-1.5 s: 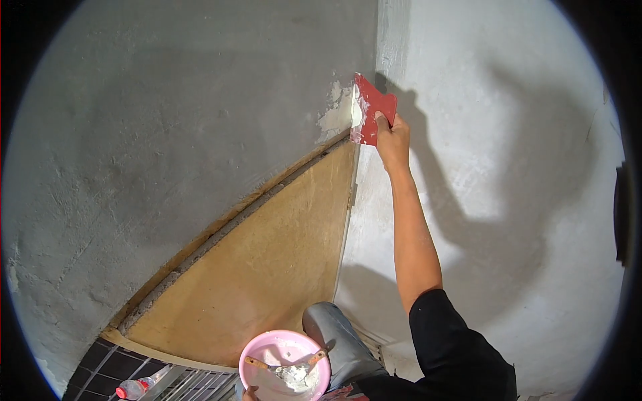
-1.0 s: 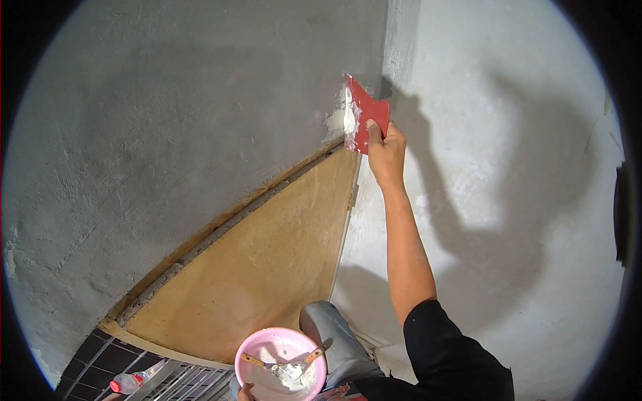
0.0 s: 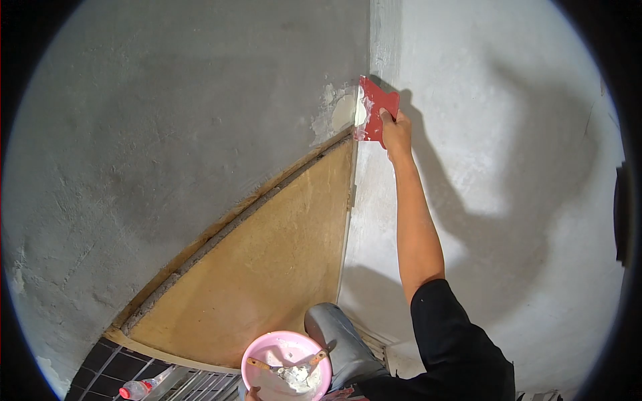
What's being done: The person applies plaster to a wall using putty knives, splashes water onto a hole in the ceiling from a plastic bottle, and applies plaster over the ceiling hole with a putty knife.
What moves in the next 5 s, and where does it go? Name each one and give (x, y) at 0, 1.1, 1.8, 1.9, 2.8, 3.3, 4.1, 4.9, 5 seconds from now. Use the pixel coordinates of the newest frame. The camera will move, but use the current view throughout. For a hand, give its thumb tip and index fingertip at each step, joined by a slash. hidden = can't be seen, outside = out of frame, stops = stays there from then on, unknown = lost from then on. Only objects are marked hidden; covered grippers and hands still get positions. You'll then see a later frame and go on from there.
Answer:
red plastic scraper: (375, 110) (346, 128) (373, 113) (369, 114) (376, 109) (372, 113) (364, 111) (344, 142) (351, 148)
right hand: (382, 110)/(377, 111) (359, 134)/(354, 135) (382, 110)/(378, 113) (379, 112)/(374, 112) (385, 108)/(381, 110) (382, 114)/(377, 114) (372, 113)/(369, 115) (358, 142)/(352, 142) (372, 149)/(367, 139)

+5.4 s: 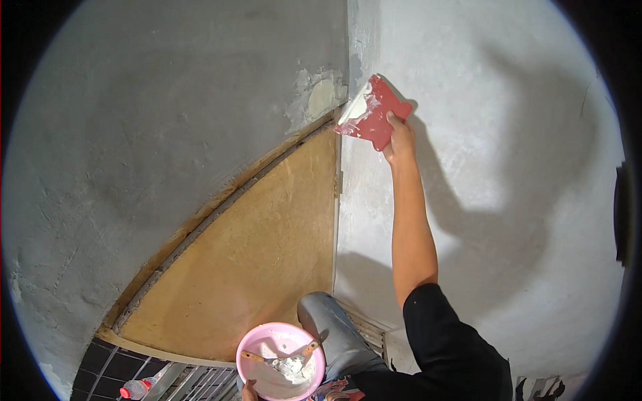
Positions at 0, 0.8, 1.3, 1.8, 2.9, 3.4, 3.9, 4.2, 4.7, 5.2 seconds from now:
red plastic scraper: (374, 112) (352, 104) (339, 112) (342, 111) (369, 104) (364, 92) (355, 94) (345, 98) (324, 111) (319, 217)
right hand: (389, 112)/(385, 106) (363, 100)/(360, 98) (351, 107)/(345, 105) (359, 107)/(355, 103) (381, 100)/(379, 96) (373, 88)/(369, 89) (366, 90)/(360, 89) (357, 93)/(352, 95) (337, 109)/(333, 111) (340, 214)/(326, 204)

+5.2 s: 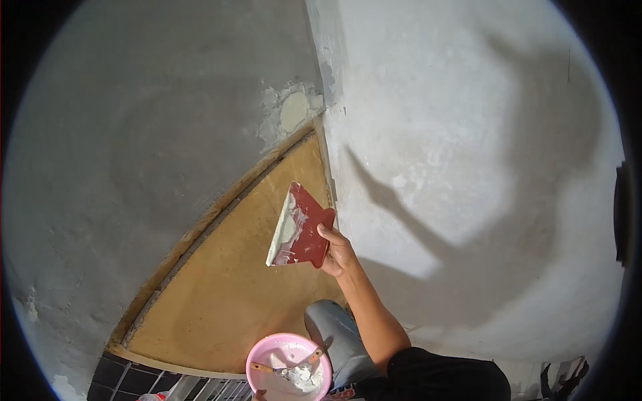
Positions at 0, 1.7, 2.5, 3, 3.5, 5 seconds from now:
red plastic scraper: (302, 230) (479, 176) (291, 338) (259, 366) hidden hidden
pink plastic basin: (289, 372) (280, 331) (279, 346) (281, 352) (269, 362) hidden
putty knife with orange wooden handle: (271, 370) (261, 331) (258, 346) (263, 353) hidden hidden
putty knife with plaster-smeared wooden handle: (314, 359) (312, 312) hidden hidden hidden hidden
left hand: (261, 389)/(266, 385) (245, 355)/(253, 348) (259, 374)/(259, 366) (267, 379)/(267, 371) (263, 390)/(264, 382) unknown
right hand: (321, 224)/(309, 215) (497, 193)/(491, 175) (293, 328)/(293, 321) (251, 354)/(240, 347) outside/(138, 398) unknown

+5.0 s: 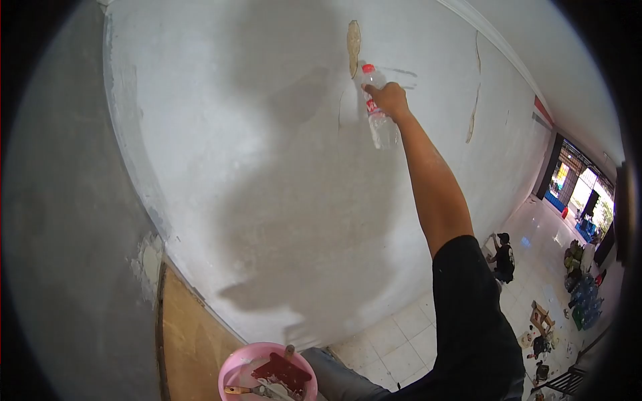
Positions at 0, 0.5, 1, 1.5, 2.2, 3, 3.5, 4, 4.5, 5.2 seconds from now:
red plastic scraper: hidden hidden (286, 364) (287, 376) (299, 362) (293, 355) (285, 370) (281, 367) stops
pink plastic basin: hidden hidden (272, 371) (273, 382) (285, 369) (279, 363) (271, 378) stops
putty knife with orange wooden handle: hidden hidden (254, 376) (255, 385) (267, 372) (261, 364) (251, 383) (256, 389) (251, 386) (251, 386)
putty knife with plaster-smeared wooden handle: hidden hidden (296, 341) (297, 352) (311, 340) (304, 335) (299, 351) (286, 345) (282, 341) (286, 346)
clear plastic bottle with red cap: hidden hidden (385, 100) (418, 158) (391, 52) (392, 57) (328, 283) (287, 385) (330, 365) (392, 134)

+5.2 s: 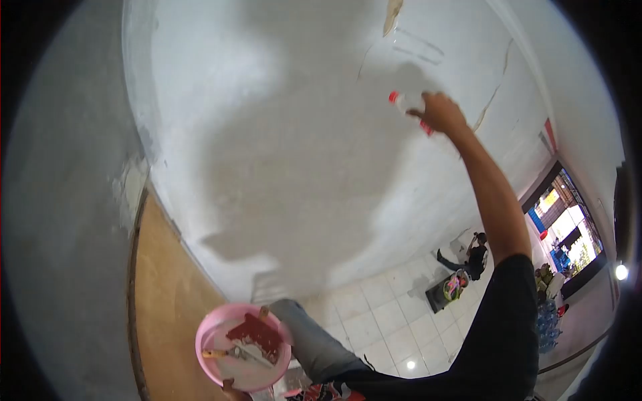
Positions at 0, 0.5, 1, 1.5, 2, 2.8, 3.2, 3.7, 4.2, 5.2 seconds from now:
red plastic scraper: (255, 337) (262, 326) (264, 323) (245, 324) (239, 304) (237, 322) (237, 316) (236, 302) (243, 291) (245, 286)
pink plastic basin: (244, 348) (247, 337) (249, 334) (228, 336) (215, 322) (223, 338) (222, 332) (225, 313) (231, 303) (233, 302)
putty knife with orange wooden handle: (225, 354) (229, 342) (230, 337) (207, 343) (186, 327) (200, 347) (203, 340) (210, 317) (216, 308) hidden
putty knife with plaster-smeared wooden handle: (263, 314) (271, 300) (274, 299) (254, 295) (247, 262) (241, 287) (236, 283) (240, 277) (247, 267) (247, 262)
clear plastic bottle with red cap: (423, 117) (484, 22) (470, 26) (330, 236) (314, 266) (285, 317) (294, 352) (287, 333) stops
left hand: (229, 380)/(227, 369) (233, 369)/(231, 365) (231, 366)/(225, 354) (213, 375)/(213, 367) (196, 371)/(198, 359) (211, 380)/(212, 372) (216, 370)/(217, 365) (211, 351)/(208, 340) (271, 384)/(267, 385) (276, 387)/(271, 388)
right hand: (410, 113)/(428, 105) (473, 13)/(485, 12) (457, 11)/(473, 14) (329, 216)/(330, 215) (282, 338)/(287, 338) (280, 301)/(278, 278) (280, 319)/(275, 309) (268, 307)/(264, 300) (269, 305)/(263, 298) (269, 302)/(265, 295)

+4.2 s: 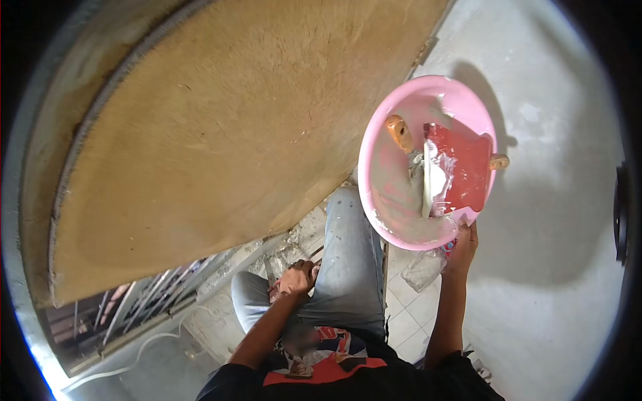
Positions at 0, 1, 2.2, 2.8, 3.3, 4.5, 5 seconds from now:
red plastic scraper: (458, 172) (460, 171) (448, 178) (470, 127) (467, 123) (484, 136) (482, 132)
pink plastic basin: (427, 162) (425, 164) (422, 165) (443, 108) (439, 105) (453, 114) (453, 112)
putty knife with orange wooden handle: (406, 144) hidden (395, 149) (407, 76) (400, 73) (418, 82) (420, 82)
putty knife with plaster-smeared wooden handle: (498, 162) (496, 159) (482, 180) (496, 118) (500, 116) (521, 139) (517, 131)
clear plastic bottle with red cap: (434, 259) (434, 261) (436, 260) (437, 293) hidden hidden hidden
left hand: (318, 267)/(311, 262) (314, 273)/(308, 267) (367, 182)/(363, 162) (383, 95)/(383, 99) (369, 93)/(371, 96) (374, 99)/(381, 104) (382, 103)/(384, 108)
right hand: (462, 220)/(460, 206) (461, 217)/(461, 205) (460, 225)/(458, 218) (457, 278)/(437, 278) unknown

